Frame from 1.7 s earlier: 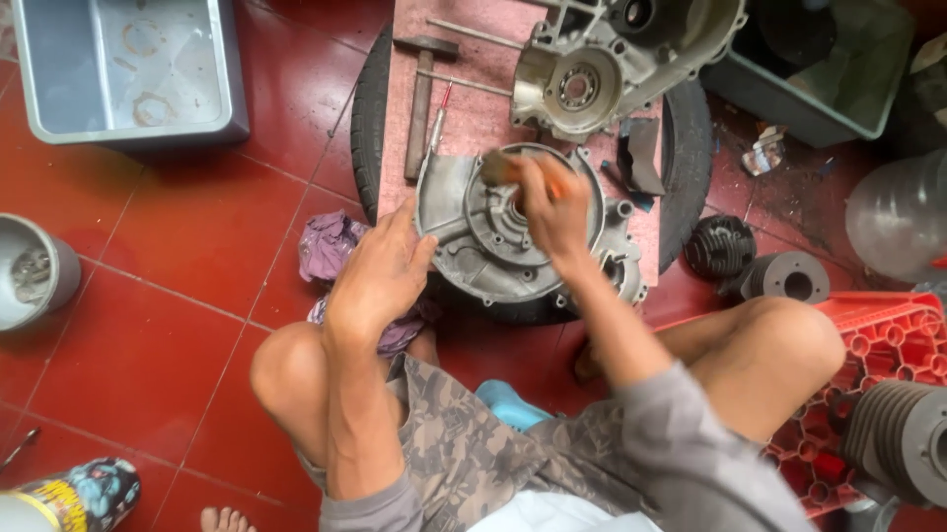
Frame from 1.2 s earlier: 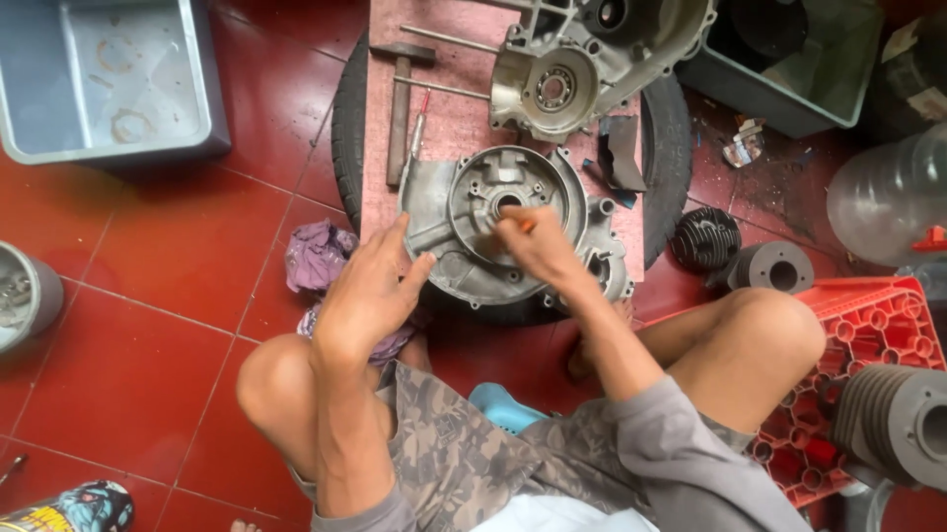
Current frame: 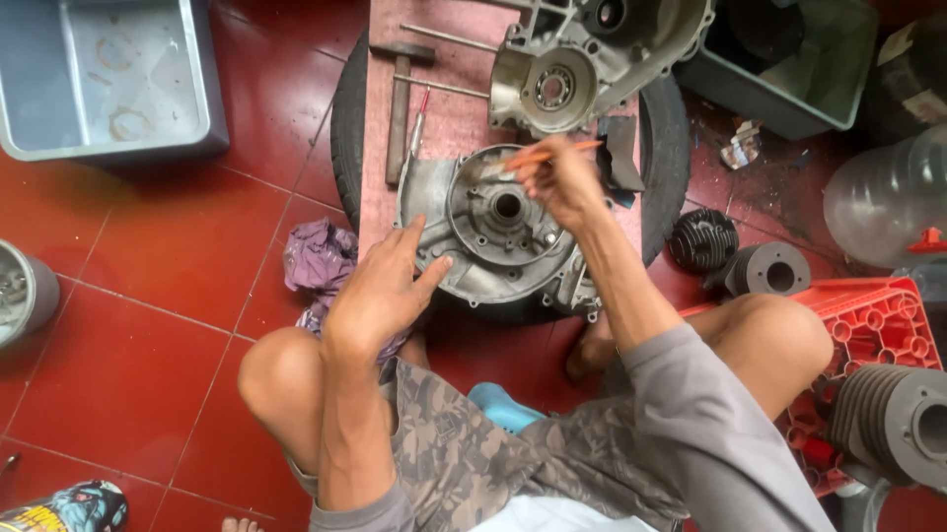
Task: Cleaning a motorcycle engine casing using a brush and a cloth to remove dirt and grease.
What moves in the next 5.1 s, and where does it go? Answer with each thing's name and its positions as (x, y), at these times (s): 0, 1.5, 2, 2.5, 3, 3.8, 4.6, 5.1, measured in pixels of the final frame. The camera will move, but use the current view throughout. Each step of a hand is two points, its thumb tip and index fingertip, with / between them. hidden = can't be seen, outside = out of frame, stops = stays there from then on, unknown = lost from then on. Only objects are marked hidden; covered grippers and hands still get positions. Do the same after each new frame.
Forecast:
orange-handled paintbrush: (542, 154) (461, 167) (506, 174) (488, 200) (514, 226) (557, 228) (565, 214) (587, 182)
right hand: (541, 141)/(522, 148) (445, 176)/(473, 182) (480, 176)/(483, 197) (465, 197)/(484, 219) (496, 221)/(502, 229) (545, 211)/(545, 233) (555, 200)/(556, 200) (577, 161)/(561, 177)

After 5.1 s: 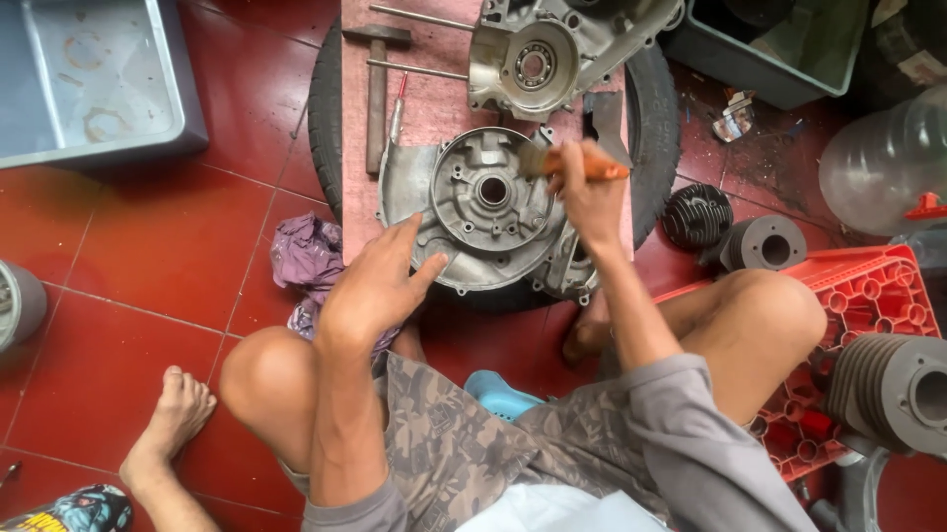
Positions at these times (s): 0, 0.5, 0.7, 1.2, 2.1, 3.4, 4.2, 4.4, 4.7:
orange-handled paintbrush: (570, 166) (553, 134) (557, 133) (627, 168) (619, 254) (551, 333) (557, 338) (581, 351) (599, 354)
left hand: (438, 258)/(414, 216) (444, 257)/(418, 218) (444, 261)/(418, 222) (517, 293)/(504, 225) (521, 287)/(523, 234) (515, 286)/(527, 238) (505, 292)/(529, 238) stops
right hand: (558, 144)/(544, 162) (547, 115)/(533, 144) (551, 121)/(538, 141) (605, 166)/(608, 189) (614, 237)/(596, 253) (549, 318)/(539, 309) (550, 335)/(550, 313) (585, 336)/(583, 316) (601, 338)/(598, 317)

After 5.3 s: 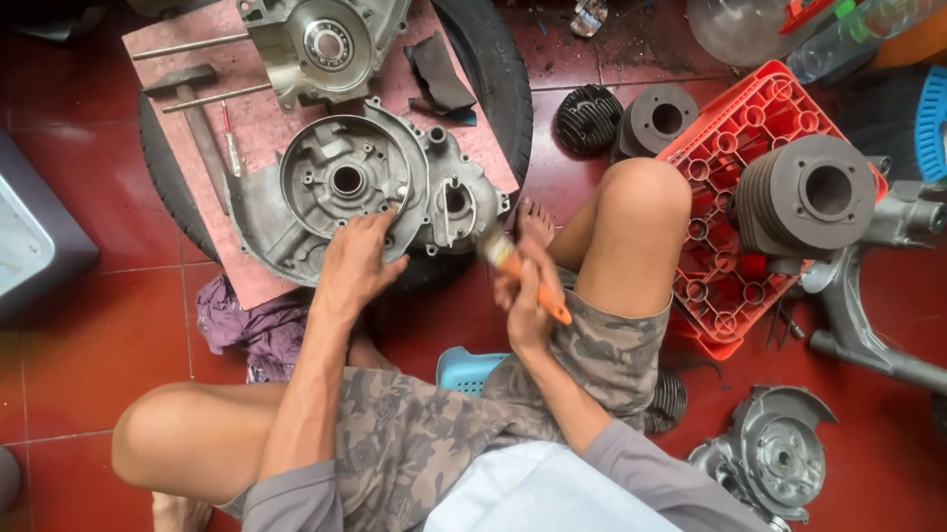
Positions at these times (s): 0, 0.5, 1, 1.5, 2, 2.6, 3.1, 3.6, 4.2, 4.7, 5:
orange-handled paintbrush: (525, 276) (521, 209) (494, 137) (495, 154) (449, 95) (441, 99) (391, 166) (382, 184) (362, 192) (337, 218) (368, 116)
left hand: (404, 265)/(393, 210) (407, 266)/(395, 212) (410, 269)/(396, 215) (363, 211)/(359, 213) (397, 253)/(380, 233) (371, 251)/(358, 244) (363, 278)/(348, 266) (373, 278)/(349, 265) (377, 281)/(352, 270) (381, 278)/(359, 271) (383, 281)/(364, 284)
right hand: (523, 259)/(510, 245) (510, 192)/(507, 210) (488, 135)/(468, 118) (499, 145)/(484, 122) (448, 90)/(424, 82) (431, 91)/(413, 96) (377, 177)/(364, 188) (373, 181)/(357, 167) (338, 206)/(360, 221) (324, 232)/(362, 219) (361, 86)/(353, 126)

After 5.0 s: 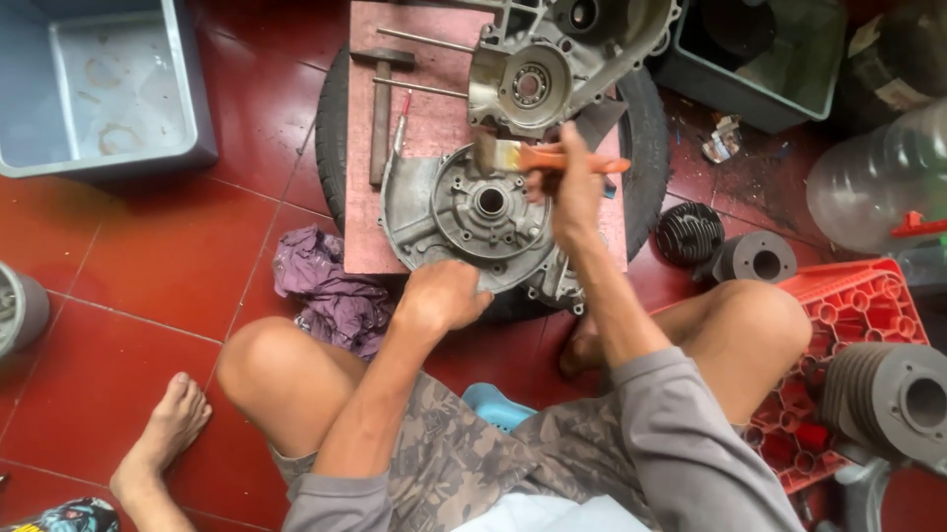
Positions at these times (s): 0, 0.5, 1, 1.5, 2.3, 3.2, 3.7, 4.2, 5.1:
orange-handled paintbrush: (545, 158) (582, 241) (569, 279) (599, 259) (606, 198) (622, 192) (681, 179) (646, 179) (662, 178)
silver engine casing half with round recess: (493, 225) (493, 225) (488, 227) (490, 238) (500, 209) (513, 192) (525, 219) (515, 236) (526, 229)
left hand: (482, 300)/(459, 294) (476, 297)/(479, 273) (477, 282)/(490, 274) (490, 288)/(491, 270) (456, 224)/(385, 127) (447, 208)/(441, 196) (445, 228)/(438, 243) (454, 238)/(441, 252) (484, 247)/(470, 249)
right hand: (554, 132)/(525, 160) (570, 255)/(573, 241) (547, 310)/(568, 255) (563, 308)/(576, 242) (573, 208)/(572, 200) (598, 255)/(589, 183) (632, 196)/(627, 180) (600, 183)/(618, 196) (615, 159)/(629, 169)

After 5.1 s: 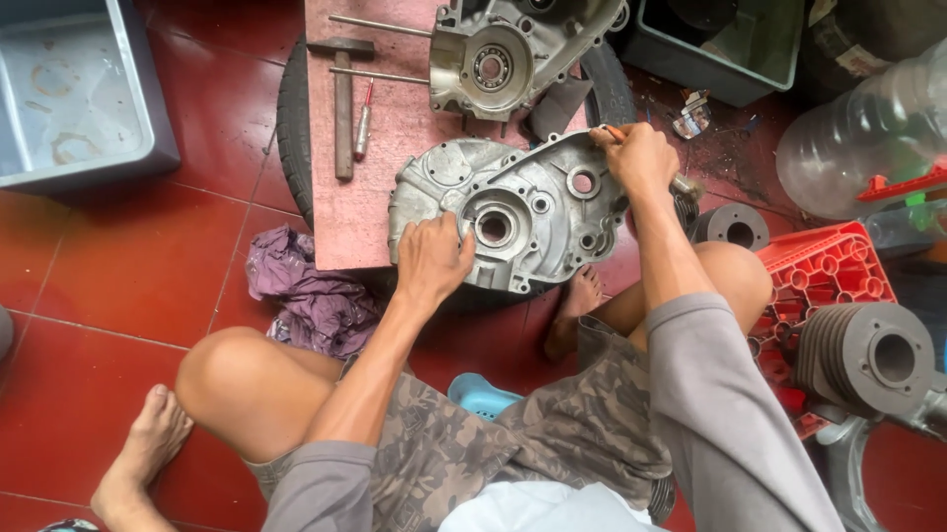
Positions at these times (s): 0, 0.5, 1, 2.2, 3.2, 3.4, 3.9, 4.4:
orange-handled paintbrush: (642, 155) (636, 55) (502, 201) (509, 212) (506, 198) (517, 203) (506, 233) (504, 217)
left hand: (465, 232)/(451, 235) (439, 208)/(420, 218) (393, 182)/(381, 160) (404, 197)/(390, 177) (415, 214)/(402, 186) (416, 219)/(401, 190) (418, 219)/(405, 191) (426, 222)/(414, 197)
right hand: (594, 138)/(609, 147) (642, 13)/(632, 58) (500, 178)/(485, 205) (490, 201)/(500, 232) (499, 206)/(489, 200) (506, 208)/(505, 209) (502, 224)/(497, 236) (491, 219)/(481, 232)

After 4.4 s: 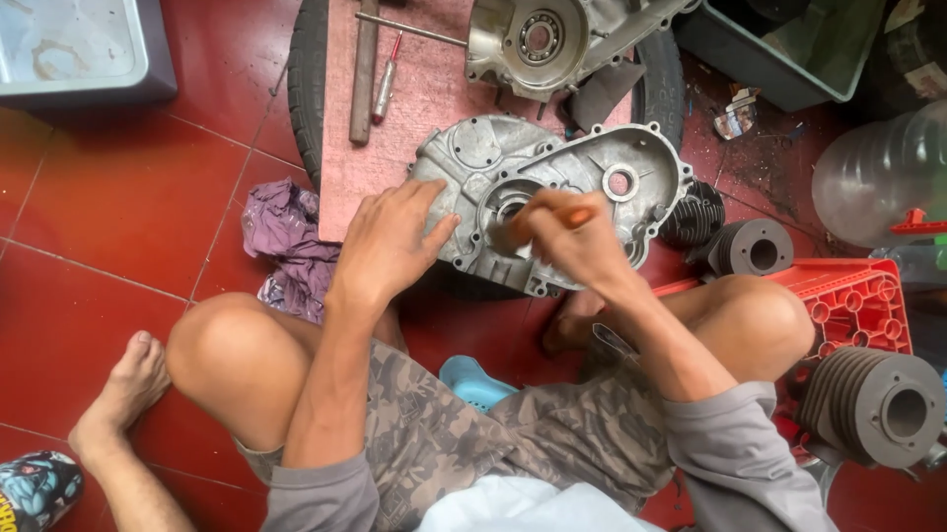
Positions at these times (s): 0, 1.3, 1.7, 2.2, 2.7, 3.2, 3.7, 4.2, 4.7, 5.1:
orange-handled paintbrush: (542, 226) (530, 296) (514, 309) (514, 301) (504, 307) (501, 320) (533, 267) (504, 285) (562, 214) (538, 223)
left hand: (454, 220)/(443, 188) (456, 230)/(457, 210) (476, 236)/(461, 211) (481, 244)/(461, 215) (480, 241)/(460, 215) (481, 243)/(460, 211) (472, 233)/(470, 208) (473, 238)/(469, 209) (479, 237)/(472, 199) (480, 250)/(478, 187)
right hand: (527, 226)/(514, 240) (525, 290)/(511, 289) (513, 304)/(508, 303) (506, 297)/(502, 295) (499, 305)/(495, 293) (498, 316)/(494, 307) (519, 274)/(525, 262) (513, 293)/(500, 290) (539, 201)/(554, 208) (530, 204)/(526, 197)

